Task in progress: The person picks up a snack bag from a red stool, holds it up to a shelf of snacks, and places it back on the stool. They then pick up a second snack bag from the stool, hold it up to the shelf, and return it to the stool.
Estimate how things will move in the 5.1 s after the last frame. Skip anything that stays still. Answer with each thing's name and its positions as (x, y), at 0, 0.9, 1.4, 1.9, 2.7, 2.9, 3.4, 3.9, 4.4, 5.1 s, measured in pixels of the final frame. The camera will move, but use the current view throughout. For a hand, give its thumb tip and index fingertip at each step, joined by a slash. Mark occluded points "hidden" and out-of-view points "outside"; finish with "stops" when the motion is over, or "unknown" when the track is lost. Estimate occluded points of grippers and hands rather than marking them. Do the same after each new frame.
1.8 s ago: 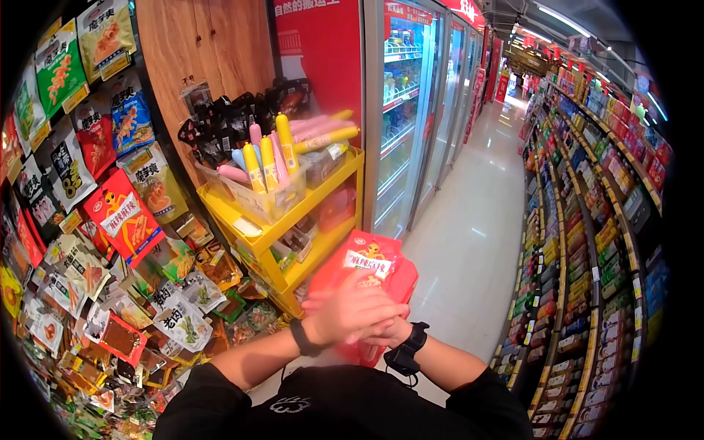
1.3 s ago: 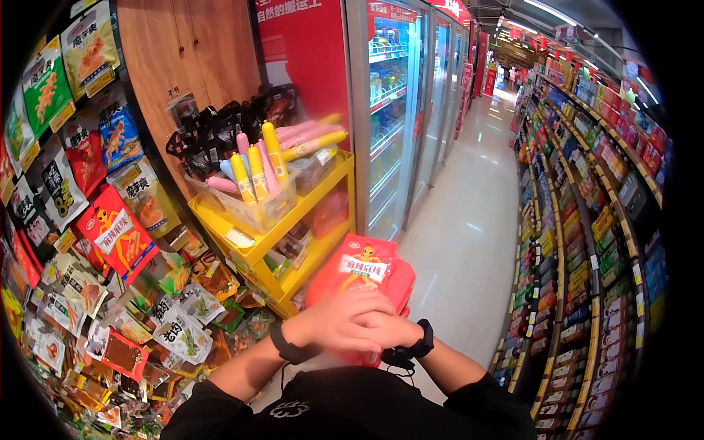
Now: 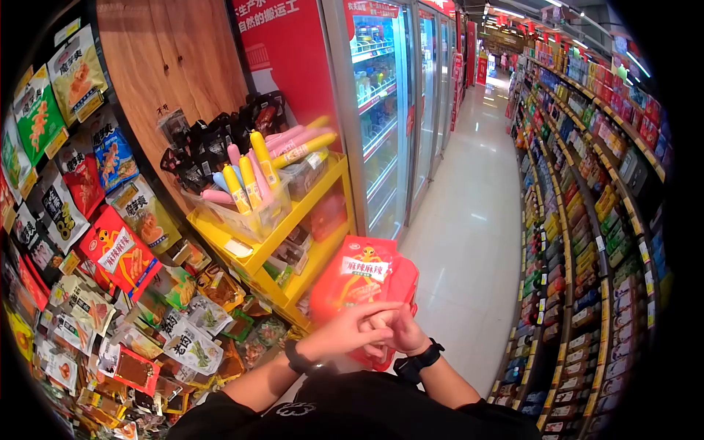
red snack bag with yellow alien and green stripe: (363, 275) (363, 275) (363, 275) (363, 275) (363, 275) (363, 275) (363, 275) (363, 275) (356, 288) (297, 273)
left hand: (389, 331)/(397, 306) (370, 334)/(370, 323) (367, 341)/(369, 325) (373, 336)/(377, 315) (375, 382)/(375, 365) (379, 368)/(368, 350) (328, 325)/(336, 322) (330, 295)/(329, 285) (330, 306)/(330, 299) (257, 314)/(256, 301)
right hand: (411, 299)/(380, 337) (388, 308)/(362, 329) (381, 312)/(366, 331) (377, 311)/(370, 331) (394, 301)/(392, 314) (391, 304)/(390, 315) (397, 303)/(395, 313) (392, 302)/(390, 298) (387, 305)/(388, 304) (336, 297)/(338, 293)

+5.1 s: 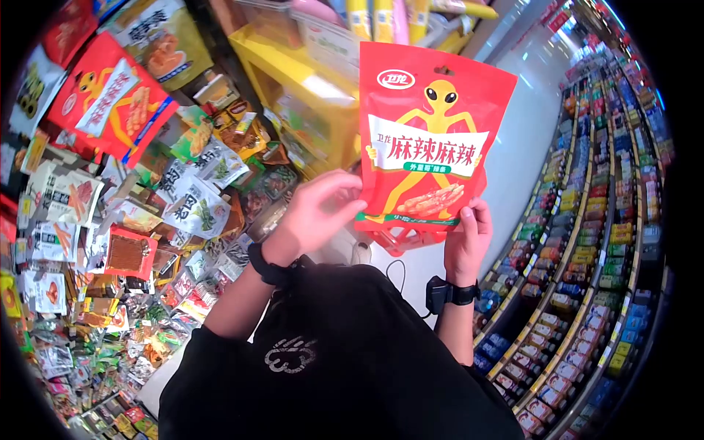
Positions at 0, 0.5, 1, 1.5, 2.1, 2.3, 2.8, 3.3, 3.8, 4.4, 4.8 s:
red snack bag with yellow alien and green stripe: (427, 157) (225, 133) (125, 130) (112, 119) (104, 116) (105, 112) (113, 103) (102, 111) (97, 104) (105, 100) (107, 96)
left hand: (358, 203)/(360, 184) (204, 209)/(194, 189) (119, 199)/(113, 185) (108, 183)/(104, 169) (97, 179)/(93, 167) (95, 173)/(92, 160) (103, 161)/(101, 152) (96, 160)/(70, 156) (104, 110)/(81, 91) (114, 84)/(88, 66) (120, 80)/(92, 64)
right hand: (466, 207)/(467, 201) (299, 158)/(298, 144) (188, 147)/(177, 123) (152, 149)/(155, 101) (143, 140)/(145, 97) (144, 136)/(147, 95) (148, 132)/(147, 99) (143, 129)/(132, 95) (107, 112)/(93, 88) (186, 153)/(167, 125) (365, 193)/(359, 173)

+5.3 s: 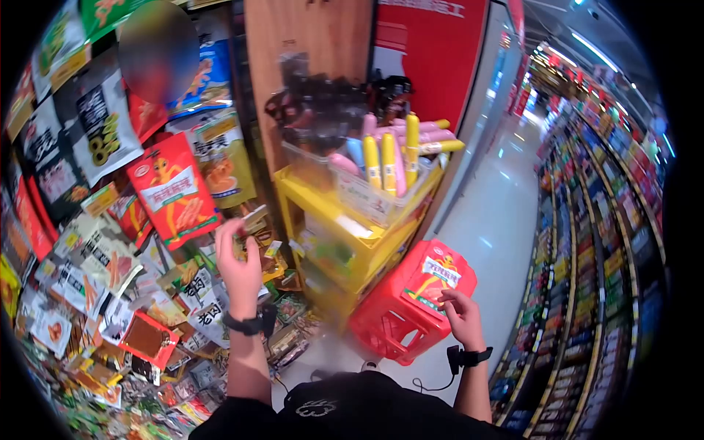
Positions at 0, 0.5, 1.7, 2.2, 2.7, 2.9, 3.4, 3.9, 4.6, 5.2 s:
red snack bag with yellow alien and green stripe: (437, 278) (437, 278) (449, 278) (413, 291) (247, 304) (193, 298) (175, 250) (185, 209) (179, 201) (177, 195)
left hand: (248, 237)/(241, 221) (402, 296)/(404, 291) (434, 289)/(430, 284) (391, 313)/(389, 300) (258, 341)/(254, 329) (210, 339)/(204, 327) (176, 297)/(177, 290) (175, 250)/(177, 241) (170, 238)/(174, 234) (173, 249)/(165, 242)
right hand: (446, 301)/(444, 291) (478, 313)/(476, 303) (466, 302)/(461, 297) (446, 309)/(442, 302) (315, 298)/(302, 286) (259, 288)/(235, 271) (234, 259)/(219, 248) (234, 222)/(219, 204) (235, 225)/(222, 199) (240, 238)/(222, 214)

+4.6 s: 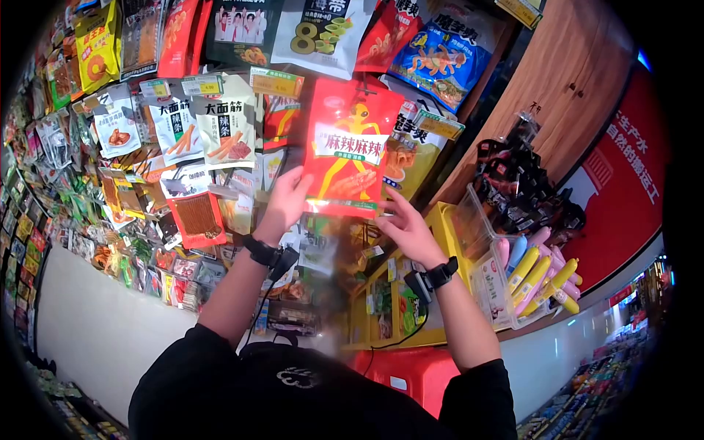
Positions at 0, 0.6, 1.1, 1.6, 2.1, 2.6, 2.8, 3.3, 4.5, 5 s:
red snack bag with yellow alien and green stripe: (348, 151) (358, 145) (372, 147) (374, 150) (362, 171) (355, 245) (389, 291) (427, 362) (439, 394) (441, 398)
left hand: (311, 173)/(316, 173) (302, 182)/(299, 170) (306, 200)/(305, 200) (297, 211)/(304, 207) (296, 248)/(306, 238) (290, 314)/(298, 302) (323, 346)/(332, 337) (402, 399)/(398, 395) (438, 396)/(445, 383) (418, 385)/(426, 372)
right hand: (381, 219)/(387, 186) (373, 232)/(374, 197) (381, 230)/(381, 197) (395, 223)/(387, 209) (381, 231)/(372, 220) (386, 327)/(384, 320) (407, 366)/(405, 357) (449, 411)/(449, 404) (440, 435)/(442, 427) (446, 426)/(452, 421)

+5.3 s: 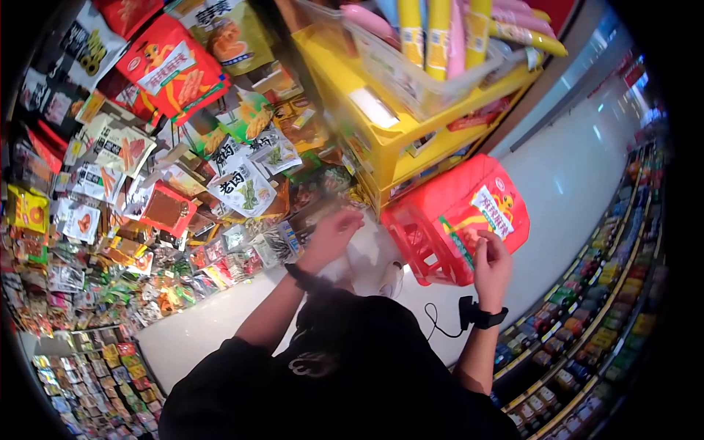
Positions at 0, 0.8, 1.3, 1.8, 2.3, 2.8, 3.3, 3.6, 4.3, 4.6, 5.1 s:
red snack bag with yellow alien and green stripe: (172, 69) (172, 69) (172, 69) (173, 71) (174, 73) (174, 74) (173, 75) (167, 86) (176, 138) (186, 168) (182, 218)
left hand: (358, 222)/(361, 212) (185, 181)/(187, 161) (163, 121)/(171, 120) (173, 115)/(183, 121) (172, 116)/(183, 121) (182, 120)/(189, 126) (182, 122)/(188, 125) (166, 119)/(170, 111) (181, 170)/(182, 159) (203, 195)/(204, 184) (204, 238)/(204, 224)
right hand: (483, 236)/(480, 233) (215, 125)/(213, 126) (230, 90)/(226, 76) (225, 98)/(225, 83) (222, 96)/(224, 91) (218, 97)/(222, 100) (220, 95)/(222, 98) (218, 110)/(212, 112) (217, 157)/(203, 140) (216, 166)/(220, 155) (217, 195)/(210, 190)

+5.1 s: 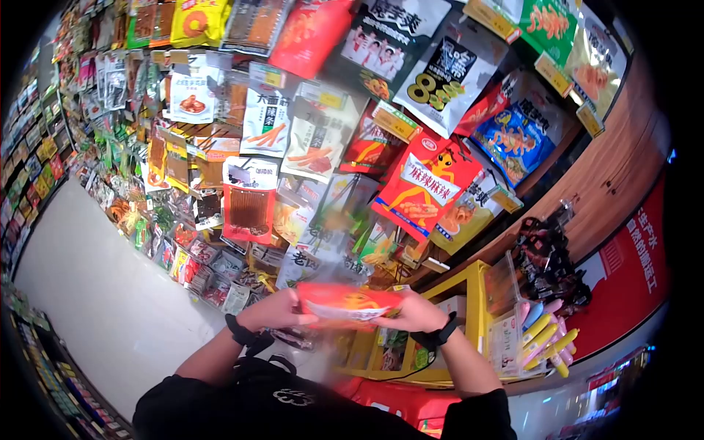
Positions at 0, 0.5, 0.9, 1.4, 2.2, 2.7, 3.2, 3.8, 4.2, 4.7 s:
red snack bag with yellow alien and green stripe: (347, 306) (331, 341) (383, 403) outside outside outside outside (448, 435) stops
left hand: (313, 317)/(321, 307) (301, 343)/(307, 328) (331, 387)/(338, 376) (392, 430)/(394, 422) (460, 437)/(461, 433) (446, 430)/(453, 423) (442, 425)/(450, 415) (450, 400)/(450, 394) stops
right hand: (377, 317)/(371, 305) (382, 358)/(381, 352) (421, 417)/(425, 416) outside outside outside outside outside outside outside

